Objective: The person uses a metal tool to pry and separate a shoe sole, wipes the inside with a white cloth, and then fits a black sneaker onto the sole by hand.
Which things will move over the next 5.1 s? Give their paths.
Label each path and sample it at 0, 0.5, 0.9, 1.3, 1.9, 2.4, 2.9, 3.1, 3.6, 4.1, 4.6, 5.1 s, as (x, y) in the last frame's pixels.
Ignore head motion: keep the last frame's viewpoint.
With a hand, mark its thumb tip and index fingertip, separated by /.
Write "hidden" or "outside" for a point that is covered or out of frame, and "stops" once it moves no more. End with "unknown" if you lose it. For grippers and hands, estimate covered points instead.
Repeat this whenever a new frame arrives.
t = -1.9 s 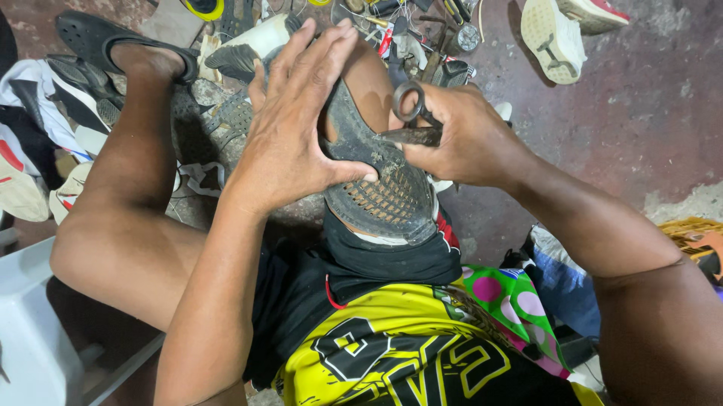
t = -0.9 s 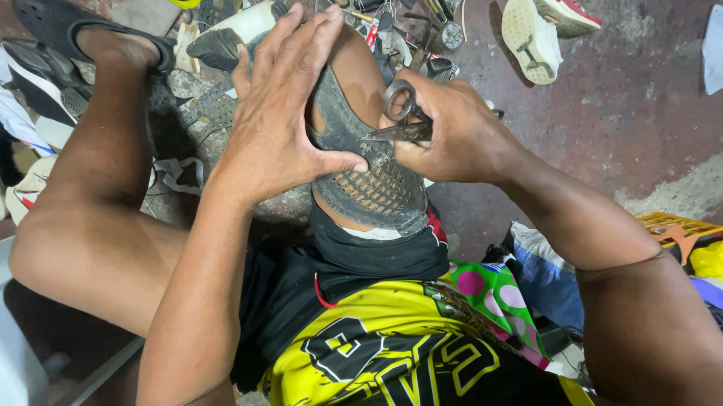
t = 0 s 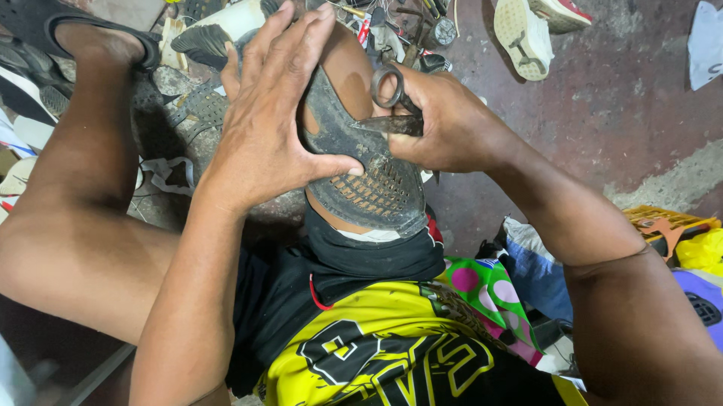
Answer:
dark perforated rubber shoe sole: (345, 144) (345, 147) (343, 150) (337, 155) (334, 155) (330, 155) (322, 151) (308, 152) (275, 108) (308, 138) (300, 133) (293, 129)
metal scissors: (404, 117) (423, 107) (381, 91) (392, 109) (410, 131) (421, 152) (426, 157) (421, 156) (392, 116) (390, 105) (384, 121) (387, 138)
left hand: (352, 184)/(325, 19) (353, 187)/(317, 14) (355, 189)/(306, 11) (352, 194)/(308, 15) (345, 195)/(304, 20) (337, 192)/(297, 20) (336, 188)/(323, 81) (307, 130)/(172, 69) (264, 55)/outside (310, 85)/(288, 28) (307, 85)/(287, 34) (297, 77)/(274, 27)
right hand: (391, 139)/(389, 111) (391, 129)/(401, 99) (352, 111)/(362, 84) (366, 138)/(377, 110) (385, 153)/(391, 129) (403, 175)/(406, 152) (406, 180)/(411, 161) (397, 174)/(406, 159) (360, 131)/(368, 112) (357, 122)/(364, 113) (363, 144)/(369, 122) (375, 162)/(375, 136)

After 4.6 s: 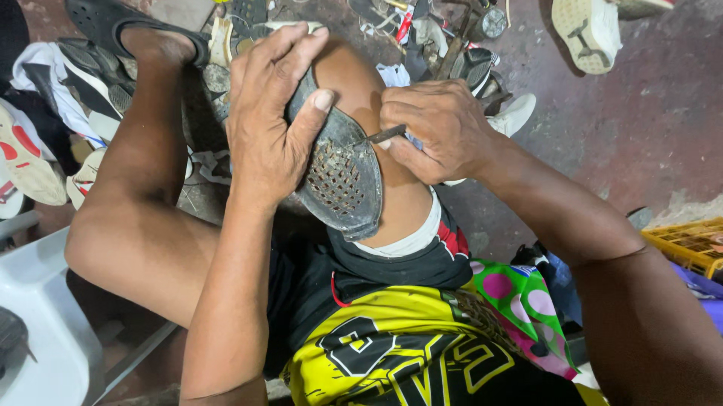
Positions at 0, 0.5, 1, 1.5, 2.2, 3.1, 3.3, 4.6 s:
dark perforated rubber shoe sole: (328, 141) (321, 137) (328, 132) (339, 115) (328, 116) (338, 119) stops
metal scissors: (412, 126) (416, 143) (431, 144) (422, 102) (415, 135) (415, 105) (415, 107) (437, 143)
left hand: (334, 95)/(317, 46) (325, 87)/(305, 40) (328, 103)/(318, 65) (342, 74)/(314, 56) (344, 69)/(311, 46) (334, 71)/(321, 59) (334, 71)/(323, 63) (333, 68)/(314, 56)
right hand: (391, 150)/(397, 128) (403, 166)/(404, 141) (410, 167)/(414, 144) (401, 122)/(405, 102) (397, 154)/(406, 133) (392, 124)/(402, 108) (394, 125)/(403, 109) (420, 169)/(420, 151)

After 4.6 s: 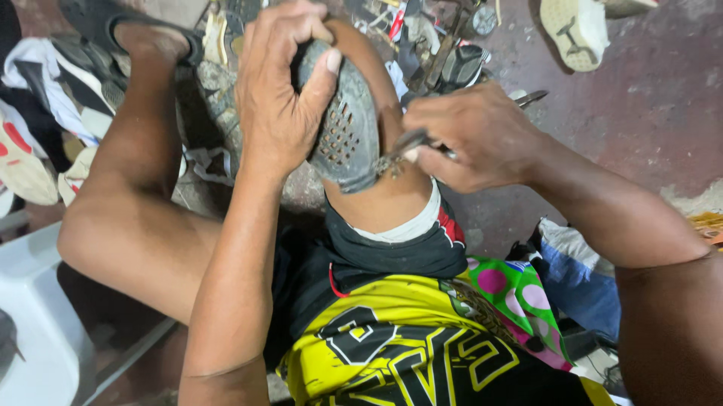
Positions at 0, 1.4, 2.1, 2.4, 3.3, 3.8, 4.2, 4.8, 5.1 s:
dark perforated rubber shoe sole: (341, 107) (343, 110) (345, 115) (342, 118) (335, 95) (332, 83) (337, 84) stops
metal scissors: (438, 133) (420, 106) (409, 77) (419, 112) (435, 115) (424, 117) (429, 97) (424, 97) (420, 102)
left hand: (339, 54)/(320, 42) (336, 60)/(322, 45) (326, 55)/(327, 44) (322, 56)/(325, 50) (370, 68)/(303, 19) (353, 48)/outside (358, 43)/(291, 1) (356, 54)/(300, 7) (361, 51)/(299, 6)
right hand: (421, 159)/(421, 141) (386, 116)/(405, 112) (383, 93)/(393, 80) (396, 132)/(408, 114) (410, 131)/(417, 118) (401, 138)/(409, 118) (404, 118)/(416, 107) (399, 113)/(408, 104) (388, 122)/(406, 102)

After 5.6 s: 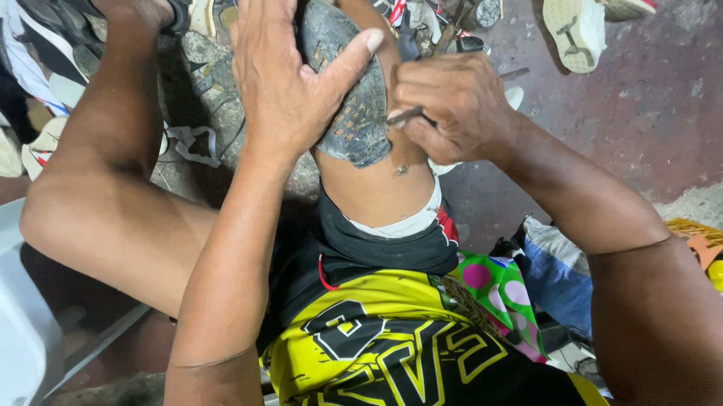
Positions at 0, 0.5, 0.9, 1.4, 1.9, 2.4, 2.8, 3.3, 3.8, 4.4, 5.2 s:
dark perforated rubber shoe sole: (348, 85) (348, 77) (348, 81) (357, 83) (346, 122) (369, 166) (354, 140) (356, 143) (354, 137) stops
metal scissors: (432, 106) (433, 115) (435, 103) (450, 106) (473, 71) (445, 44) (453, 76) (430, 83) (436, 113) (437, 118) (433, 110)
left hand: (375, 42)/outside (370, 35)/outside (369, 35)/outside (348, 17)/(299, 8) (286, 99)/(286, 90) (354, 174)/(338, 155) (322, 107)/(313, 103) (380, 48)/(354, 43) (381, 42)/(347, 46) (377, 51)/(350, 48) (375, 51)/(351, 46)
right hand: (398, 125)/(416, 108) (395, 127)/(415, 110) (410, 133)/(419, 108) (405, 151)/(429, 104) (418, 99)/(434, 57) (390, 89)/(410, 35) (421, 84)/(434, 63) (401, 101)/(417, 81) (409, 128)/(422, 108) (413, 134)/(425, 114) (400, 125)/(416, 106)

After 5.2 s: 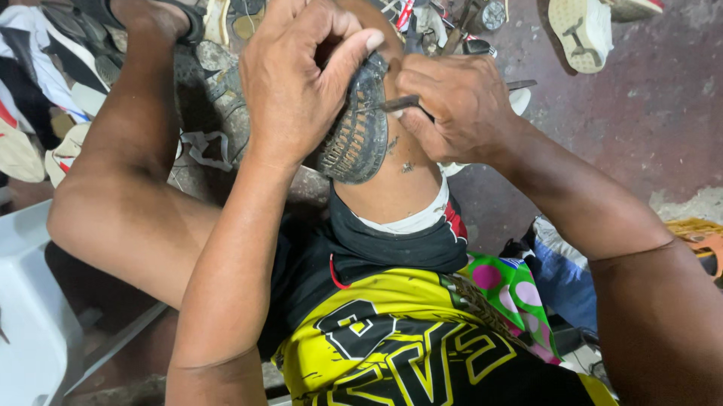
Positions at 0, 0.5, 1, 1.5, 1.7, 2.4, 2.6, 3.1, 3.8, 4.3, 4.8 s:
dark perforated rubber shoe sole: (356, 126) (355, 125) (337, 146) (257, 168) (200, 192) (287, 148) (320, 95) (339, 79) (344, 61) (351, 64) (345, 66)
metal scissors: (429, 99) (436, 126) (474, 108) (391, 117) (360, 119) (511, 96) (497, 89) (423, 54) (436, 81) (431, 85) (442, 59)
left hand: (370, 42)/(347, 37) (369, 40)/(347, 36) (326, 63)/(312, 74) (193, 65)/(185, 94) (58, 60)/(51, 61) (243, 117)/(287, 96) (304, 51)/(315, 44) (327, 34)/(317, 24) (335, 26)/(326, 16) (339, 31)/(331, 19) (337, 32)/(326, 15)
right hand: (398, 115)/(413, 96) (414, 144)/(419, 123) (435, 131)/(450, 96) (331, 158)/(337, 97) (300, 165)/(302, 91) (474, 78)/(480, 45) (466, 83)/(470, 73) (390, 67)/(402, 39) (409, 100)/(412, 78) (407, 98)/(414, 73) (402, 66)/(421, 56)

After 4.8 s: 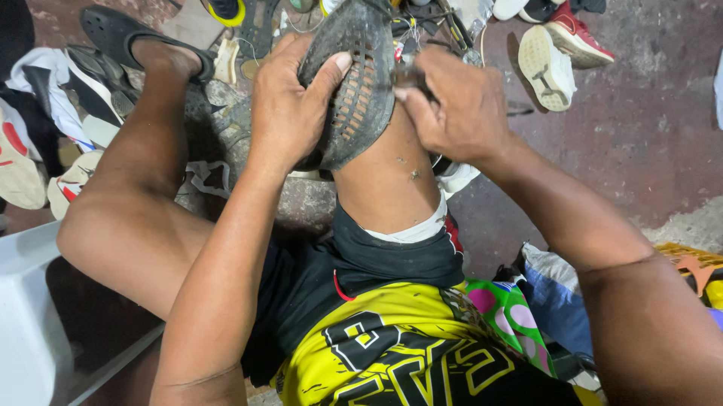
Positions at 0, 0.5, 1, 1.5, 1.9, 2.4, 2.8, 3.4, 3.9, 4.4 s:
dark perforated rubber shoe sole: (350, 90) (347, 91) (345, 91) (346, 90) (345, 100) (328, 98) (231, 97) (88, 146) (161, 159) (149, 146)
metal scissors: (435, 86) (425, 61) (429, 113) (424, 96) (427, 124) (452, 91) (404, 122) (276, 141) (261, 120) (215, 130)
left hand: (344, 62)/(335, 48) (338, 64)/(331, 48) (335, 62)/(327, 50) (337, 66)/(327, 56) (339, 66)/(332, 51) (313, 77)/(307, 55) (153, 75)/(188, 41) (75, 198)/(121, 106) (87, 167)/(172, 105) (77, 166)/(146, 89)
right hand: (401, 92)/(417, 83) (398, 68)/(406, 56) (398, 121)/(407, 115) (398, 108)/(403, 97) (402, 140)/(412, 120) (421, 101)/(437, 96) (362, 155)/(364, 95) (220, 172)/(246, 121) (237, 134)/(242, 112) (201, 145)/(192, 128)

